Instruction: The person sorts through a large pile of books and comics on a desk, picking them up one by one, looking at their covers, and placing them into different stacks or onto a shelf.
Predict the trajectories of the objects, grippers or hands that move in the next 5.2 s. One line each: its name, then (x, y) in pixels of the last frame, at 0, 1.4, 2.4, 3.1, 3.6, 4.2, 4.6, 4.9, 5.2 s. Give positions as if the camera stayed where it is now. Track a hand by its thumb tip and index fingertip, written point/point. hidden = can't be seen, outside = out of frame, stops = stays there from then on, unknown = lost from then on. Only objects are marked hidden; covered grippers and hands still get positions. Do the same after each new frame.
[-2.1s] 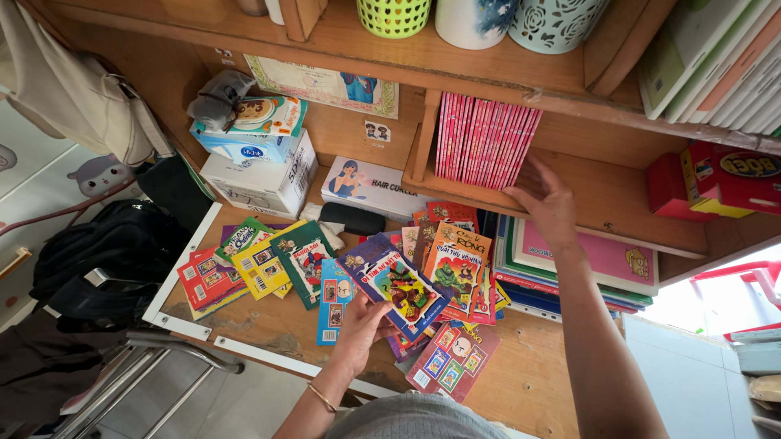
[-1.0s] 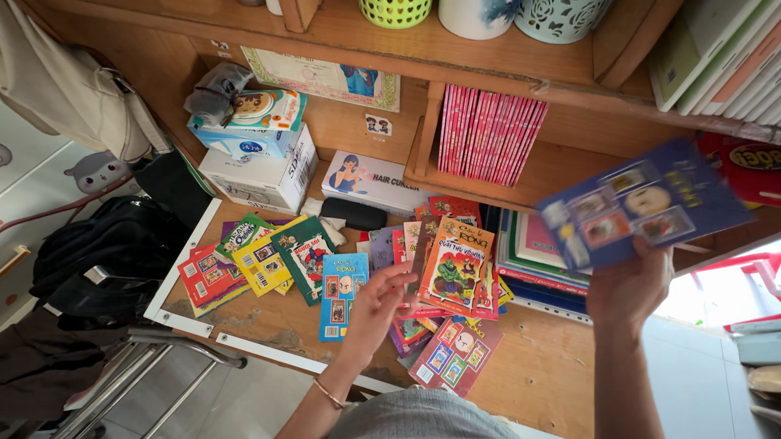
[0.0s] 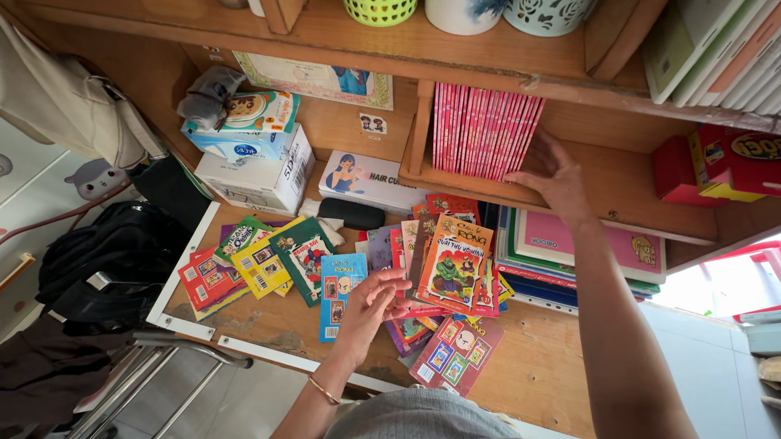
maroon comic book: (455, 355) (483, 338) (462, 312) (478, 271) (582, 153) (534, 141) stops
left hand: (393, 285)/(402, 274) (448, 349)/(450, 353) (402, 299)/(421, 289) (426, 297)/(426, 275) (405, 289)/(408, 273) (405, 297)/(412, 284) stops
right hand: (507, 180)/(535, 126) (544, 344)/(522, 331) (526, 287)/(483, 288) (512, 301)/(496, 294) (566, 184)/(564, 176) (518, 187)/(531, 151) stops

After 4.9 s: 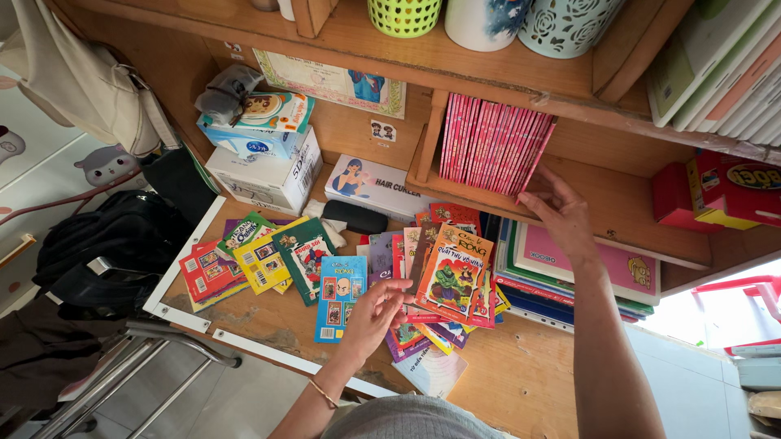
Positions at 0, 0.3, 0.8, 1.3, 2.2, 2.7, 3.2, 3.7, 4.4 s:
orange comic bunched with brown comics: (454, 273) (454, 273) (454, 273) (454, 273) (454, 273) (454, 273) (454, 273) (453, 271) (334, 266)
bunch of red, yellow and blue comics: (483, 299) (483, 299) (483, 299) (483, 299) (483, 299) (483, 299) (483, 299) (483, 299) (472, 281)
left hand: (402, 296)/(410, 286) (402, 299)/(410, 288) (402, 299)/(411, 288) (402, 301)/(410, 290) (391, 303)/(366, 251) (409, 302)/(387, 259) (407, 302)/(391, 265) (371, 296)/(374, 285) (303, 285)/(294, 276)
right hand: (521, 198)/(537, 165) (519, 198)/(535, 165) (520, 202)/(538, 164) (523, 196)/(539, 167) (429, 305)/(420, 288) (415, 324)/(408, 320) (426, 318)/(425, 320) (467, 306)/(469, 295) (492, 309)/(494, 302)

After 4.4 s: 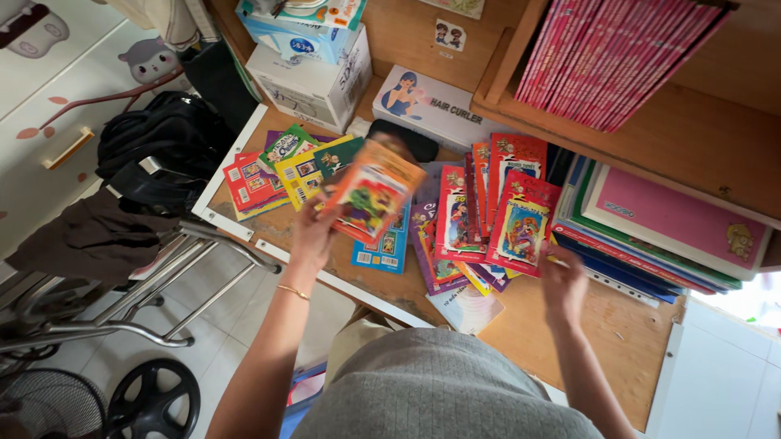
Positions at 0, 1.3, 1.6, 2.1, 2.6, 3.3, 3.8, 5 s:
orange comic bunched with brown comics: (372, 193) (344, 204) stops
bunch of red, yellow and blue comics: (522, 226) (382, 217) (378, 212) (413, 223) (408, 227) (412, 233) stops
stack of notebooks with pink top cover: (677, 222) (677, 222) (672, 218) (674, 223) (654, 247) (652, 274) (606, 341) (584, 376)
left hand: (337, 208)/(328, 198) (346, 213)/(357, 211) (341, 218)/(334, 207) (387, 226)/(379, 212) (384, 229)/(379, 223) (387, 236)/(380, 228) (390, 238)/(383, 228) (386, 246)/(377, 232)
right hand: (536, 257)/(540, 250) (503, 271)/(490, 262) (623, 233)/(585, 235) (621, 240)/(596, 245) (635, 300)/(613, 301) (658, 327)/(636, 311) (703, 352)/(674, 335) (647, 399)/(635, 389)

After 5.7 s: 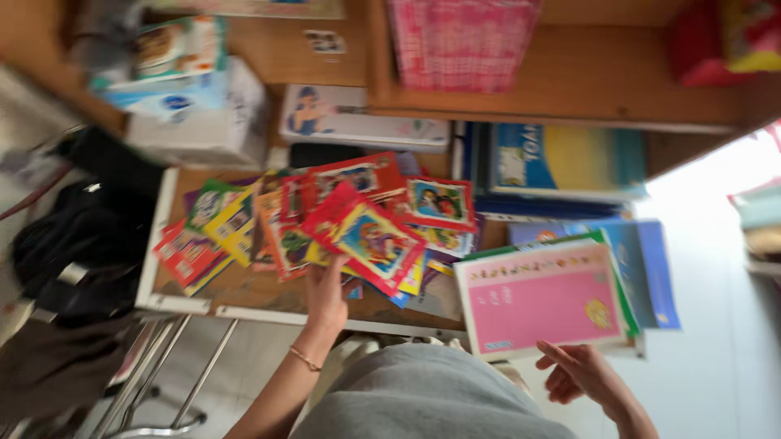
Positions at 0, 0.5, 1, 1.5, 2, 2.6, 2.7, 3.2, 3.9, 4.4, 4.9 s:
bunch of red, yellow and blue comics: (366, 241) (385, 260) (375, 266) (260, 213) (252, 209) stops
purple comic book: (444, 240) (444, 240) (444, 240) (444, 240) (424, 240) (425, 231) (421, 237) (411, 246) (619, 23) (532, 31) hidden
comic bunch with red snake-picture cover: (438, 202) (438, 202) (438, 202) (437, 207) (438, 208) (438, 214) (437, 212) (405, 200) (419, 238) stops
left hand: (343, 252)/(335, 245) (358, 248)/(369, 228) (393, 272)/(374, 224) (291, 240)/(276, 233) (409, 257)/(402, 228) (421, 240)/(411, 221) (418, 240)/(408, 225) (398, 252)/(379, 232) (408, 248)/(392, 216) (396, 255)/(391, 234) (360, 259)/(362, 246)
right hand: (545, 343)/(546, 367) (429, 225)/(419, 219) (420, 236)/(401, 237) (416, 261)/(415, 192) (438, 252)/(427, 197) (431, 243)/(425, 207) (430, 244)/(429, 211) (432, 232)/(434, 218) (631, 50)/(626, 41) (523, 70)/(536, 37) (440, 224)/(443, 181)

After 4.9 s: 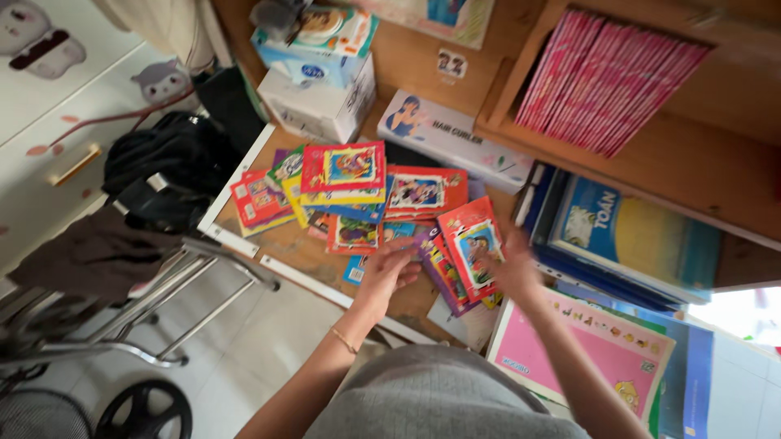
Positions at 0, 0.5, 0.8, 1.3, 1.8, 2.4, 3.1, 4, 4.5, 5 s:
orange comic bunched with brown comics: (355, 232) (355, 232) (355, 232) (355, 232) (355, 232) (355, 232) (338, 227) (456, 226) (513, 235) (475, 266)
comic bunch with red snake-picture cover: (476, 250) (509, 244) (517, 241) (471, 248) (478, 241) (461, 229) (474, 213) stops
left hand: (409, 254)/(413, 244) (409, 276)/(415, 266) (416, 277)/(421, 268) (477, 271)/(459, 220) (467, 249)/(474, 231) (351, 197)/(344, 195) (333, 222)/(327, 224) (408, 262)/(436, 263) (414, 260)/(418, 246) (439, 275)/(434, 266)
right hand: (492, 248)/(509, 210) (516, 252)/(514, 241) (527, 250)/(527, 242) (476, 277)/(479, 247) (474, 274)/(484, 244) (480, 288)/(477, 270) (479, 286)/(473, 271) (482, 251)/(476, 218) (575, 229)/(522, 208) (549, 225)/(536, 220)

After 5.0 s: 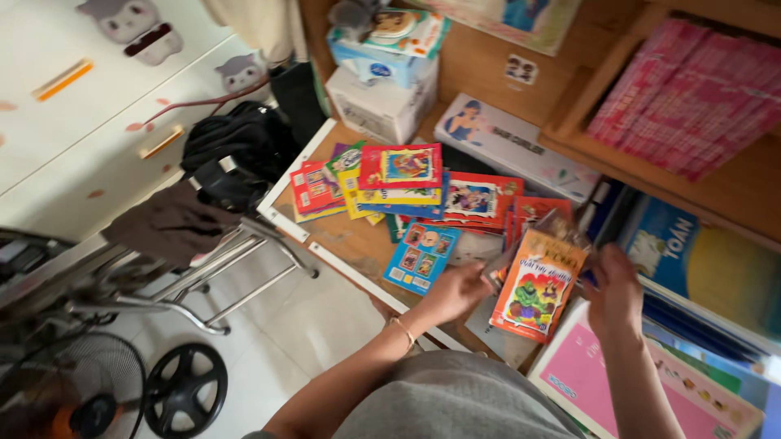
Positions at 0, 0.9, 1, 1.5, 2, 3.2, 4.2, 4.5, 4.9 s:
orange comic bunched with brown comics: (537, 284) (524, 310) stops
bunch of red, yellow and blue comics: (402, 171) (424, 174) (482, 199) (554, 242) (544, 246) stops
bunch of red comics: (476, 200) (476, 200) (474, 199) (469, 194) (478, 192) (583, 257) (599, 263) stops
light blue comic book: (421, 257) (421, 257) (421, 257) (421, 257) (421, 257) (426, 244) outside outside (761, 138)
left hand: (488, 288)/(484, 278) (406, 175)/(402, 168) (452, 194)/(443, 177) (422, 219)/(422, 219) (455, 215)/(450, 202) (444, 283)/(437, 231) (507, 294)/(529, 271) (504, 291)/(531, 281) (491, 293)/(517, 287)
right hand: (620, 252)/(603, 245) (598, 273)/(587, 265) (606, 270)/(593, 263) (580, 287)/(584, 275) (574, 283)/(568, 271) (518, 309)/(535, 276) (769, 245)/outside (747, 154)/(765, 144) (714, 176)/outside

